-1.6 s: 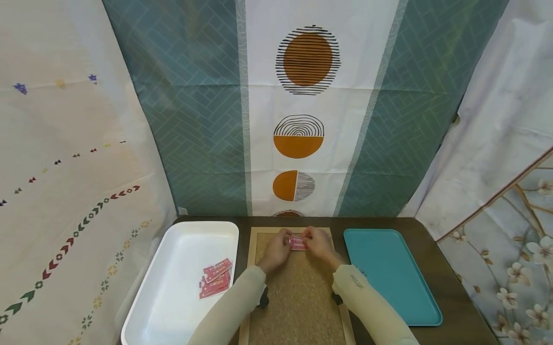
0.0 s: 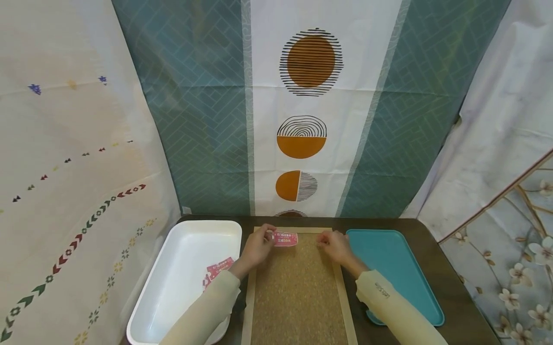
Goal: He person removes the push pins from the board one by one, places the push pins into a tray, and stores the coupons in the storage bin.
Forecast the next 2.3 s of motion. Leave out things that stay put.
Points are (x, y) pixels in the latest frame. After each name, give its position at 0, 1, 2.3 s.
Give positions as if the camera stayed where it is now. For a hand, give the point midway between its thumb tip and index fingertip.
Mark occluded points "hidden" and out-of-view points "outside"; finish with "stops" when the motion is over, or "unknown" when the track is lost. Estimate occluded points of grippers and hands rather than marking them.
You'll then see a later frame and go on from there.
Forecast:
pink coupon: (285, 239) (270, 235) (249, 237)
small push pin: (318, 243) (330, 246) hidden
left hand: (273, 236) (257, 233) (236, 236)
right hand: (316, 244) (329, 247) (350, 252)

